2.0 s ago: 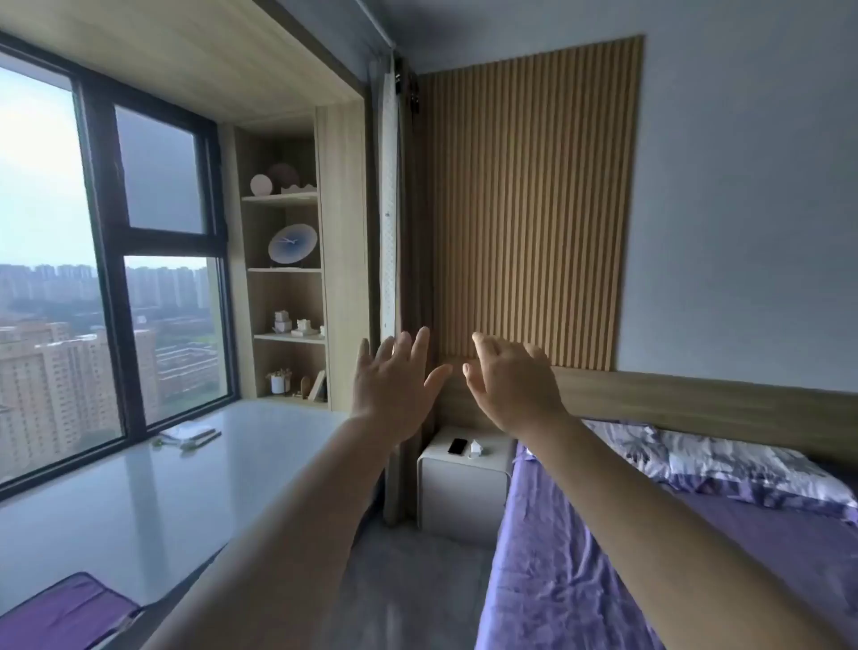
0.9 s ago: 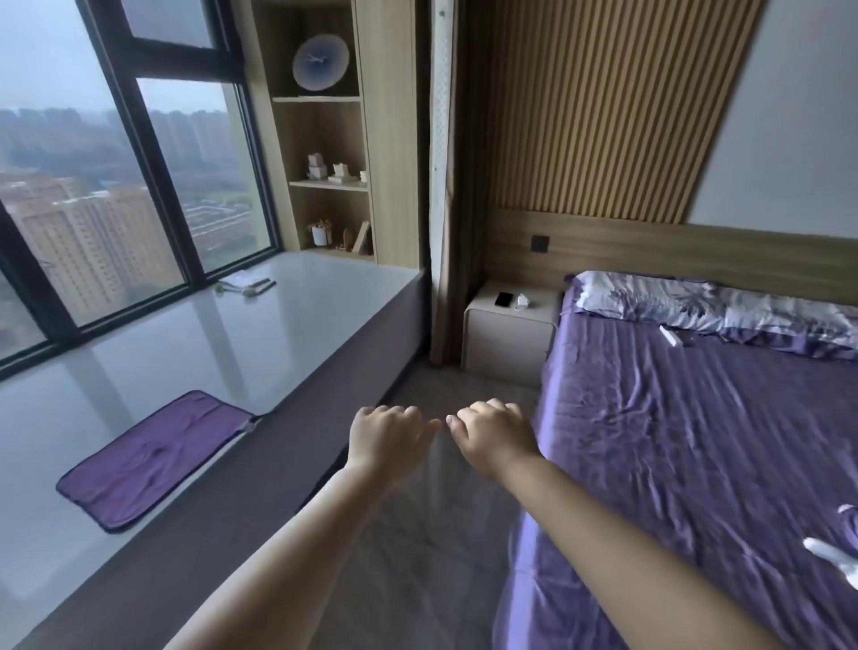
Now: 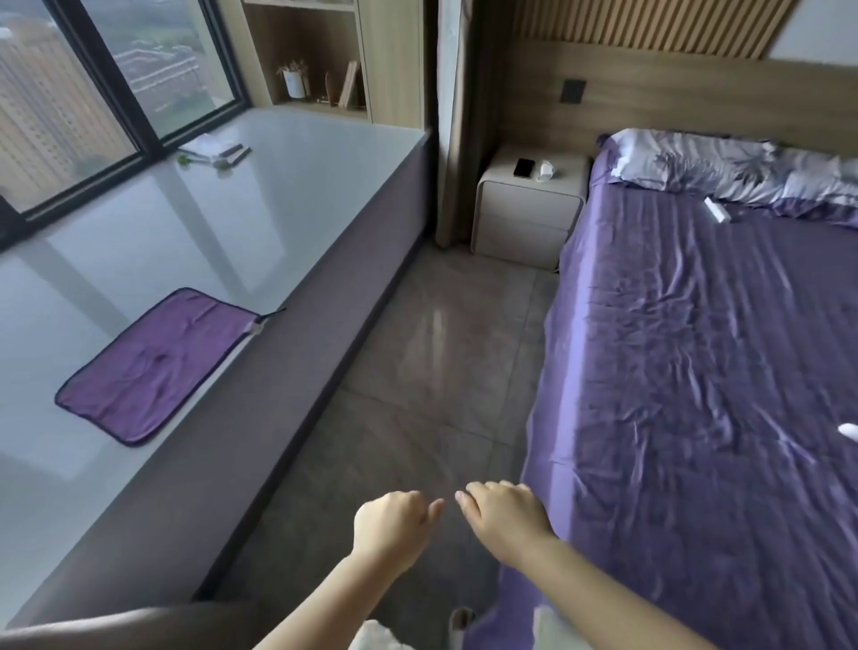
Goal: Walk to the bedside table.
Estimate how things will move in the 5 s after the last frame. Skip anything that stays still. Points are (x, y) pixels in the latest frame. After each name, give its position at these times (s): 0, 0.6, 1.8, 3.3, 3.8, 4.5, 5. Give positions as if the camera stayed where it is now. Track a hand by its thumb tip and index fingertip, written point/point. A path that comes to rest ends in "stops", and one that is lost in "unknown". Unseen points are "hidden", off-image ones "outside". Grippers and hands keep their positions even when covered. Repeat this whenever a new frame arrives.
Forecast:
left hand: (440, 495)/(410, 517) (413, 440)/(395, 457) (476, 274)/(460, 288) (529, 159)/(525, 169) (528, 136)/(520, 148) (540, 120)/(530, 132) (549, 141)/(544, 148)
right hand: (461, 489)/(473, 496) (445, 433)/(457, 443) (499, 273)/(507, 288) (555, 155)/(560, 171) (550, 135)/(556, 146) (558, 117)/(562, 130) (563, 137)/(566, 145)

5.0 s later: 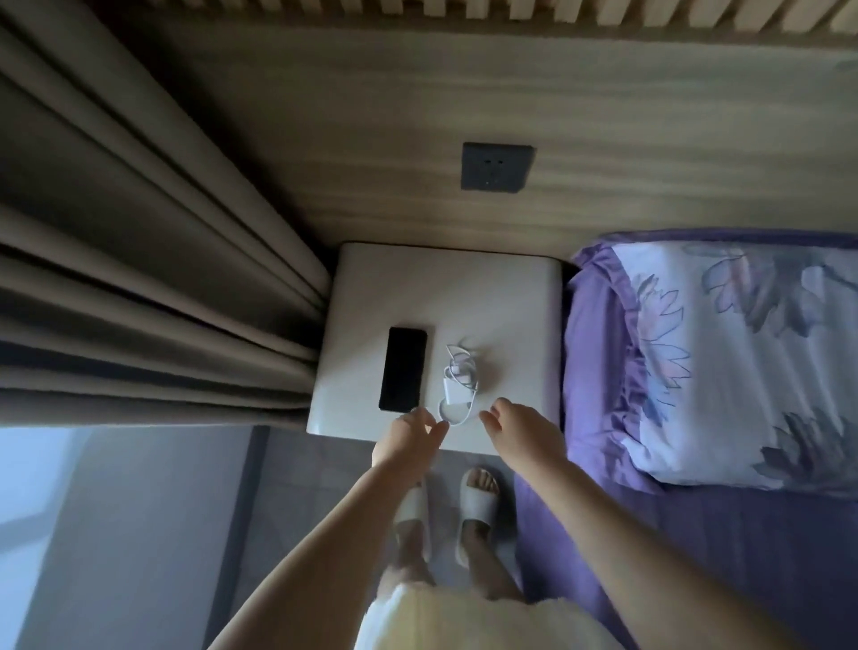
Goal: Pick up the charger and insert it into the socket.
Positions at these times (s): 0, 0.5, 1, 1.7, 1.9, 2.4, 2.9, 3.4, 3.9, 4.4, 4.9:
white charger with cable: (459, 382) (460, 376) (452, 353) (434, 325) (433, 328) (438, 342) (438, 342) (429, 330) (421, 323) (437, 325) (442, 284)
left hand: (443, 422)/(434, 424) (466, 379)/(447, 363) (457, 344)/(452, 342) (431, 323)/(443, 310) (433, 327)/(433, 313) (442, 345)/(450, 322) (436, 346)/(443, 316) (428, 331)/(426, 310) (429, 336)/(417, 285) (440, 327)/(432, 272) (452, 261)/(438, 249)
right hand: (483, 406)/(496, 415) (472, 394)/(471, 380) (472, 368)/(472, 349) (438, 349)/(452, 322) (453, 351)/(456, 336) (457, 336)/(457, 336) (479, 327)/(473, 323) (462, 334)/(461, 333) (480, 336)/(472, 322) (497, 320)/(492, 319) (447, 288)/(441, 284)

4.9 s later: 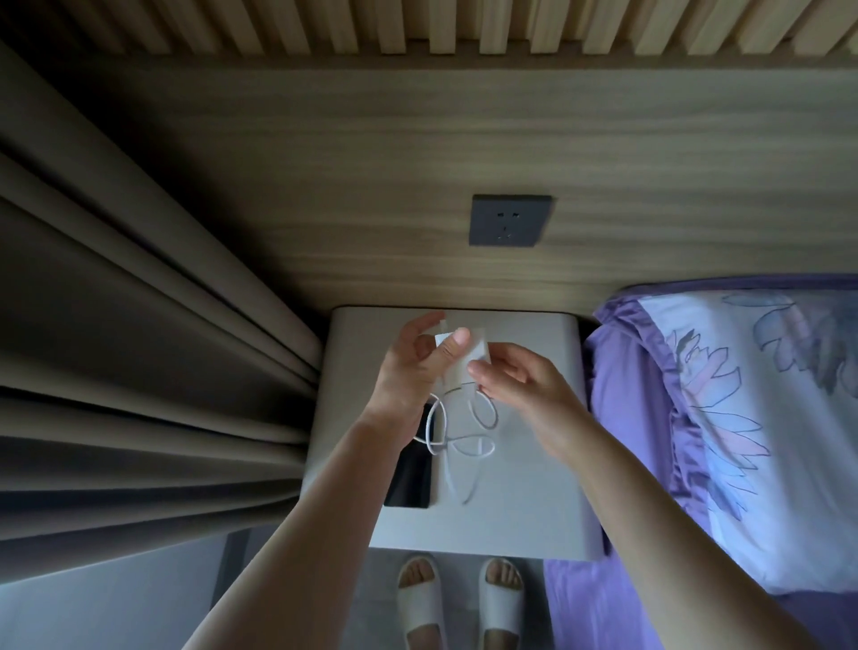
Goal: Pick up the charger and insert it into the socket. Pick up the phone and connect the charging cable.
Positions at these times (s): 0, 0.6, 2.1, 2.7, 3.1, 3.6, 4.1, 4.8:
white charger with cable: (463, 359) (497, 318) (503, 255) (505, 251) (503, 278) (518, 307) (532, 308) (531, 318)
left hand: (474, 331)/(452, 315) (486, 332)/(481, 311) (500, 330)/(512, 338) (501, 337)/(514, 341) (490, 355)/(507, 346) (471, 431)/(473, 409) (391, 414)/(401, 426) (424, 429)/(427, 426)
right hand: (470, 364)/(460, 357) (514, 307)/(483, 312) (509, 238)/(501, 256) (510, 227)/(511, 244) (514, 301)/(498, 303) (498, 409)/(490, 409) (465, 403)/(463, 385) (445, 433)/(441, 427)

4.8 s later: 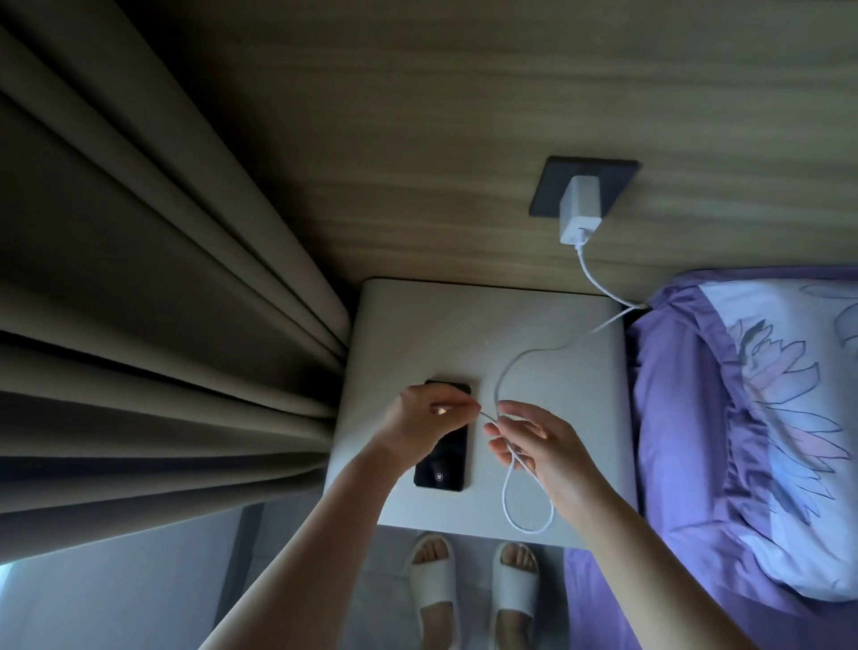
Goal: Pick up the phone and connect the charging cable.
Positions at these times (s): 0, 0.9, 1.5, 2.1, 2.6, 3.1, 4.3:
white charger with cable: (603, 298) (582, 308) (562, 308) (601, 319) (602, 323) (614, 322) (598, 307)
black smartphone: (444, 445) (444, 445) (444, 445) (444, 445) (444, 445) (452, 423) (475, 393)
left hand: (476, 412)/(481, 409) (516, 401)/(519, 408) (392, 406)/(401, 409) (467, 440)/(481, 433) (432, 419)/(430, 440) (457, 445)/(430, 436) (422, 376)/(478, 371)
right hand: (498, 417)/(494, 410) (512, 413)/(489, 427) (569, 428)/(556, 445) (519, 391)/(505, 388) (520, 394)/(509, 378) (505, 430)/(495, 428) (500, 432)/(494, 469)

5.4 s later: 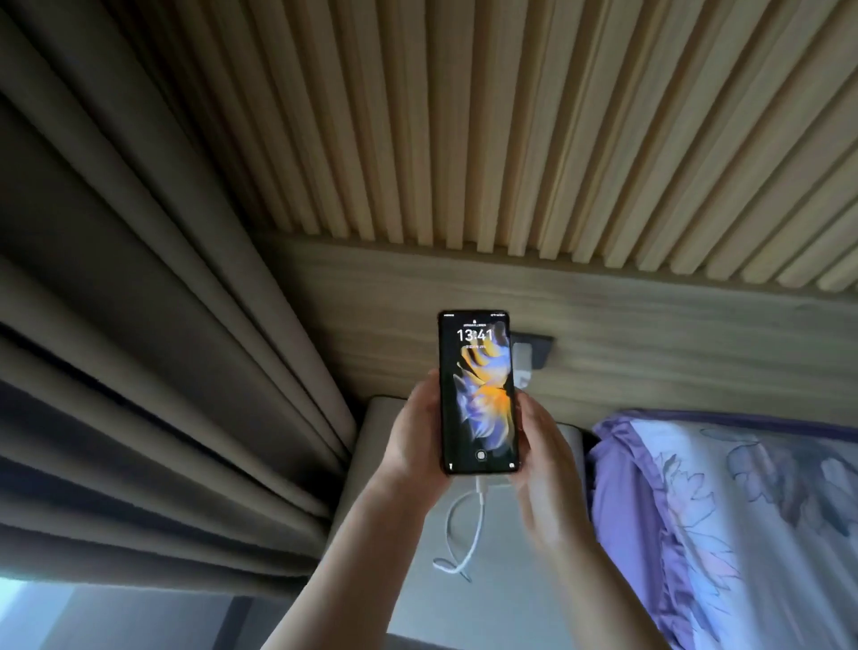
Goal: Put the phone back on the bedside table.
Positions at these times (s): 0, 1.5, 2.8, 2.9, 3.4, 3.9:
black smartphone: (479, 391) hidden (439, 380) (429, 411) (424, 480) (436, 506)
left hand: (466, 386)/(465, 399) outside (418, 366)/(471, 370) (411, 395)/(447, 397) (405, 484)/(417, 475) (419, 522)/(434, 505)

